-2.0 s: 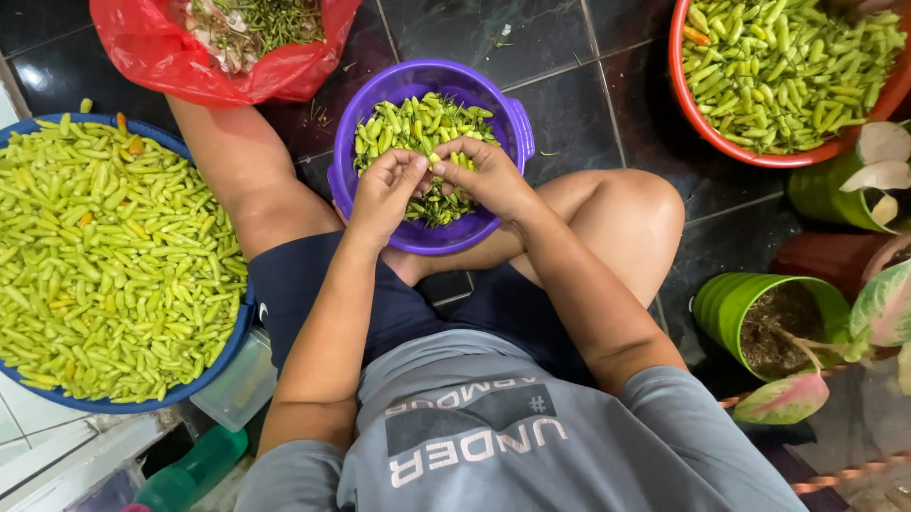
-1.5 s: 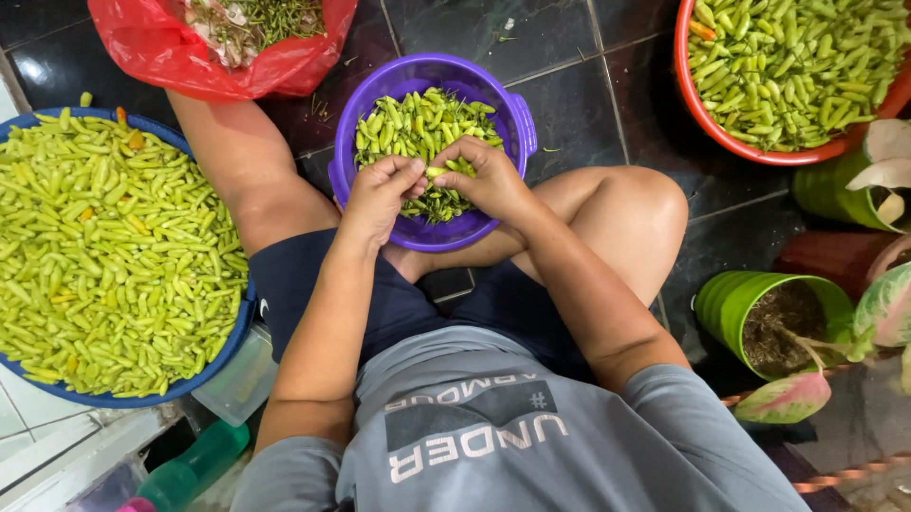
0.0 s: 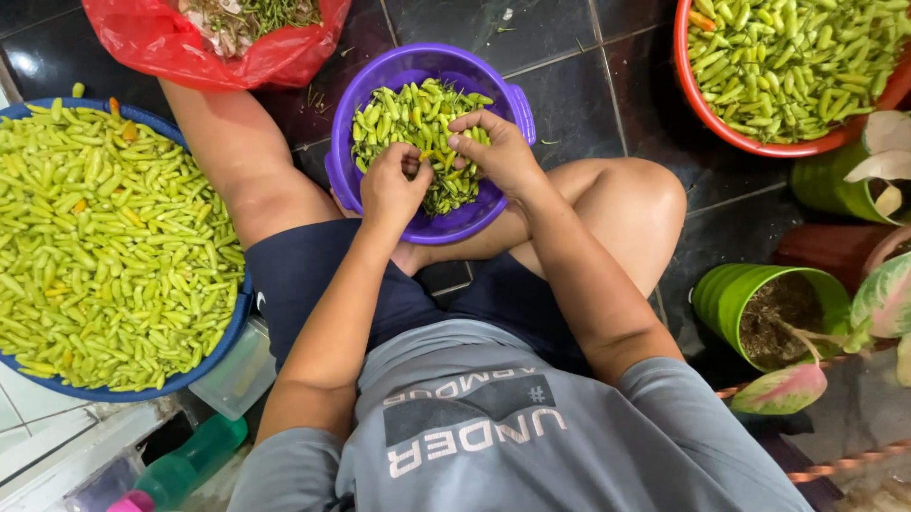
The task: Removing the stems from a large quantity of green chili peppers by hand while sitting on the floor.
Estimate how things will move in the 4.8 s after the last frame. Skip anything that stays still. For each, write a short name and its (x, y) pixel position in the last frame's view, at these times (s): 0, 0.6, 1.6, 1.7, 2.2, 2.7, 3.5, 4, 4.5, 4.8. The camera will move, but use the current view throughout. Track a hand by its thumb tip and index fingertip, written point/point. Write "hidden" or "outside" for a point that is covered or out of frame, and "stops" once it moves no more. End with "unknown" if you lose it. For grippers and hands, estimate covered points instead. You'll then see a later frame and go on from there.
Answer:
handful of green and orange chilies: (473, 139) (461, 153) (477, 149) (478, 148) (464, 164) (460, 153) (492, 144) (496, 140) (466, 153) (472, 158)
green chili pepper: hidden hidden hidden hidden (405, 144) (429, 150) hidden hidden hidden hidden
left hand: (427, 163)/(418, 159) (428, 161)/(431, 164) (429, 156)/(417, 151) (426, 156)/(417, 151) (413, 151)/(403, 138) (422, 147)/(421, 144) (425, 158)/(424, 156) (445, 164)/(437, 163) (429, 146)/(436, 138) (434, 150)/(441, 161)
right hand: (450, 142)/(451, 127) (434, 155)/(432, 145) (475, 109)/(458, 112) (472, 110)/(456, 113) (452, 130)/(449, 131) (431, 154)/(430, 143) (491, 113)/(480, 113) (484, 110)/(478, 101) (439, 163)/(438, 151) (448, 149)/(449, 141)

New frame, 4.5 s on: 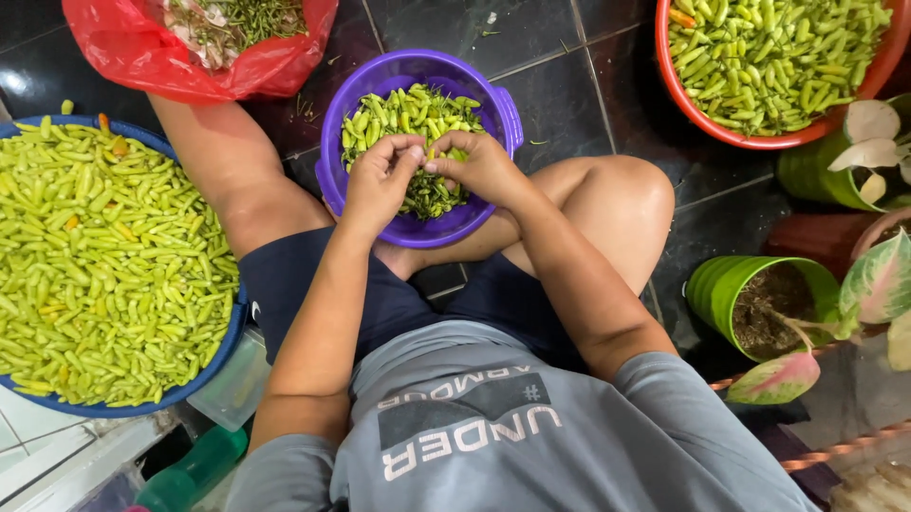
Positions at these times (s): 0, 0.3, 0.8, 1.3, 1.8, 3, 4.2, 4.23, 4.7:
handful of green and orange chilies: (454, 155) (460, 160) (463, 163) (489, 140) (491, 136) (463, 149) stops
left hand: (416, 149)/(423, 140) (421, 153)/(429, 164) (427, 156)/(431, 170) (439, 152)/(435, 156) (444, 154)/(444, 150) (404, 137)/(408, 142) (436, 156)/(444, 160) (435, 159)/(444, 162) (437, 161)/(444, 175)
right hand: (427, 165)/(426, 154) (435, 151)/(437, 143) (442, 141)/(444, 142) (482, 97)/(470, 100) (484, 93)/(473, 106) (434, 152)/(438, 143) (443, 139)/(441, 125) stops

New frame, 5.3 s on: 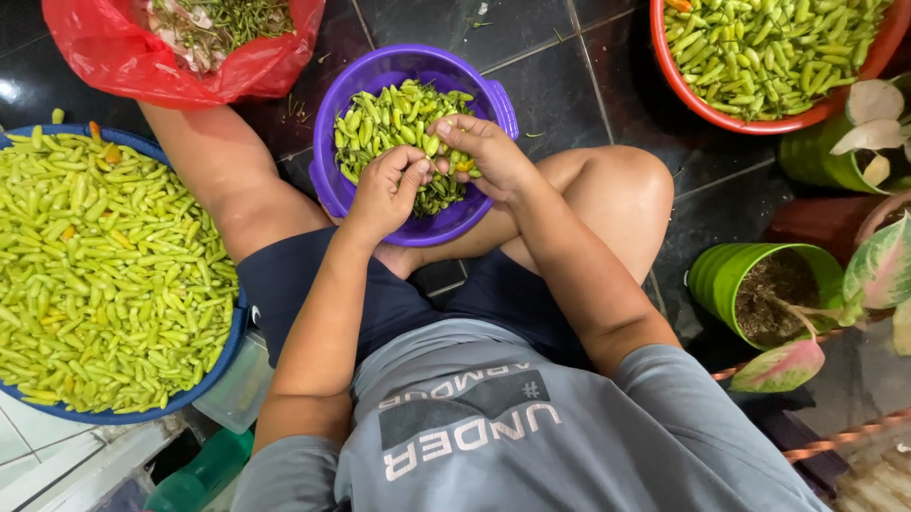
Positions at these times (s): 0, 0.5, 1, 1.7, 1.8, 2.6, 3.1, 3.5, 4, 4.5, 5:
handful of green and orange chilies: (461, 164) (492, 119) (486, 125) (454, 143) (456, 143) (483, 129) (455, 137) (458, 135) (492, 127) (476, 129) (447, 153)
left hand: (425, 160)/(431, 173) (434, 131)/(434, 129) (437, 130)/(429, 122) (415, 124)/(421, 134) (419, 128)/(424, 135) (422, 104)/(419, 104) (415, 125)/(416, 116) (422, 144)/(428, 160) (414, 105)/(420, 95) (414, 105)/(409, 102) (415, 131)/(419, 134)
right hand: (439, 126)/(431, 132) (487, 84)/(477, 80) (479, 87)/(473, 82) (422, 156)/(427, 139) (424, 155)/(429, 137) (467, 101)/(468, 95) (430, 139)/(430, 125) (436, 135)/(433, 126) (481, 100)/(477, 94) (458, 103)/(460, 99) (427, 138)/(427, 133)

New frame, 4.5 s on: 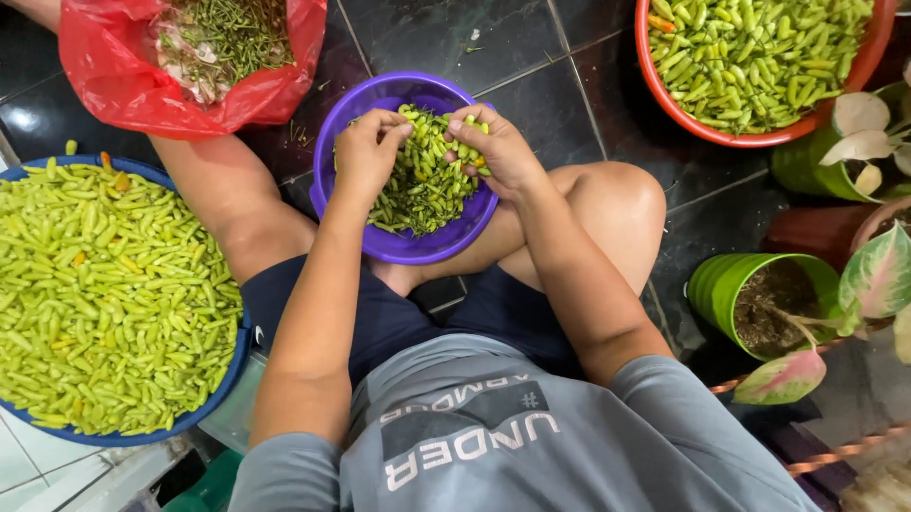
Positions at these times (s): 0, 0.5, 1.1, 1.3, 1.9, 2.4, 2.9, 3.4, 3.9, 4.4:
handful of green and orange chilies: (468, 148) (441, 171) (475, 150) (478, 146) (452, 165) (443, 183) (441, 183) (434, 180) (435, 182) (420, 178)
green chili pepper: hidden hidden hidden hidden (414, 152) (419, 177) (420, 192) hidden hidden hidden
left hand: (409, 127)/(404, 124) (410, 152)/(414, 154) (392, 129)/(397, 119) (408, 119)/(427, 104) (399, 129)/(400, 134) (408, 156)/(409, 164) (414, 174)/(417, 172) (406, 159)/(404, 167) (396, 158)/(401, 169) (388, 145)/(419, 131)
right hand: (451, 124)/(453, 120) (421, 158)/(422, 153) (471, 114)/(460, 118) (476, 102)/(468, 120) (438, 129)/(438, 140) (422, 156)/(426, 162) (423, 163)/(425, 161) (411, 178)/(413, 169) (415, 190)/(415, 172) (393, 178)/(398, 165)

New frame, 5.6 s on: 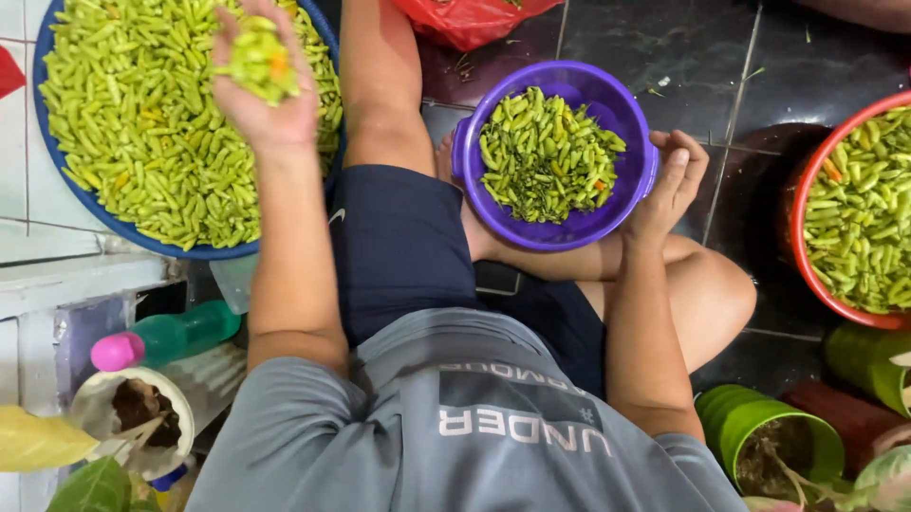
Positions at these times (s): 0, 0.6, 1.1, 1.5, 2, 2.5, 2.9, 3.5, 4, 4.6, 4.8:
small bunch of green chilies: hidden hidden hidden (439, 115) (448, 158) (440, 170) (431, 174) (438, 168) (431, 196) (439, 187) (432, 195)
left hand: (218, 33)/(220, 12) (157, 108)/(110, 95) (492, 109)/(470, 90) (443, 108)/(447, 110) (439, 126)/(448, 129) (447, 135)/(452, 147) (424, 121)/(433, 131) (436, 133)/(441, 152) (435, 130)/(444, 142) (438, 138)/(447, 152) (421, 130)/(436, 144)
right hand: (683, 155)/(673, 137) (640, 102)/(636, 88) (594, 90)/(584, 80) (533, 96)/(524, 92) (456, 146)/(457, 136) (451, 149)/(455, 133) (462, 146)/(463, 135) (456, 142)/(455, 135) (470, 133)/(466, 135) (464, 139)/(462, 142) (480, 128)/(473, 132)

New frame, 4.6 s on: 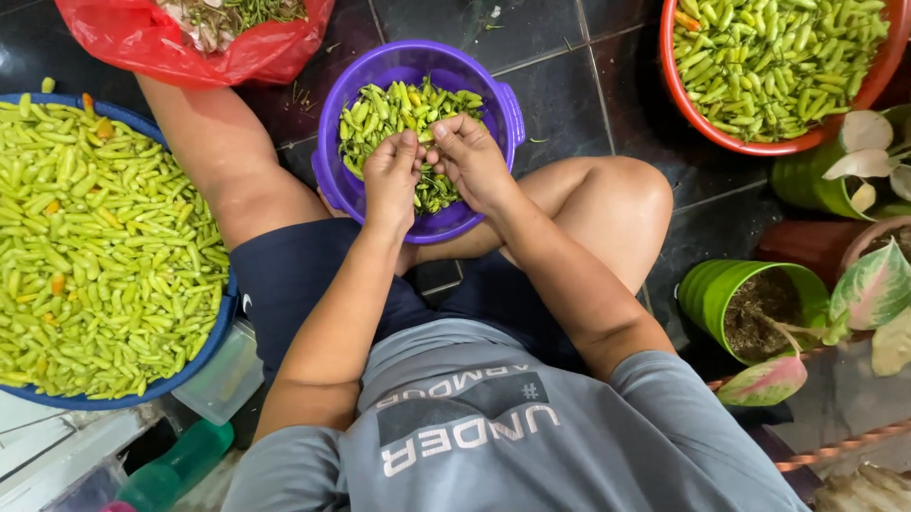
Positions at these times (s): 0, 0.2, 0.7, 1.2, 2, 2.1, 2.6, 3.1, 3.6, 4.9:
small bunch of green chilies: (416, 179) (410, 189) (396, 157) (411, 144) hidden hidden hidden hidden hidden hidden
handful of green chilies: (445, 135) (446, 132) (434, 156) (443, 151) (439, 157) (439, 157) (436, 161) (461, 136) (464, 137) (451, 147)
left hand: (410, 130)/(421, 144) (391, 124)/(408, 136) (360, 125)/(387, 116) (399, 139)/(400, 117) (406, 159)/(405, 174) (405, 156)/(404, 167) (401, 144)/(398, 165) (404, 159)/(399, 161) (394, 117)/(378, 102) (419, 151)/(419, 162)
right hand: (436, 128)/(435, 132) (451, 116)/(445, 121) (403, 166)/(409, 140) (419, 156)/(415, 142) (419, 163)/(415, 154) (416, 165)/(416, 154) (413, 173)/(412, 161) (448, 134)/(437, 115) (459, 116)/(452, 112) (434, 139)/(429, 134)

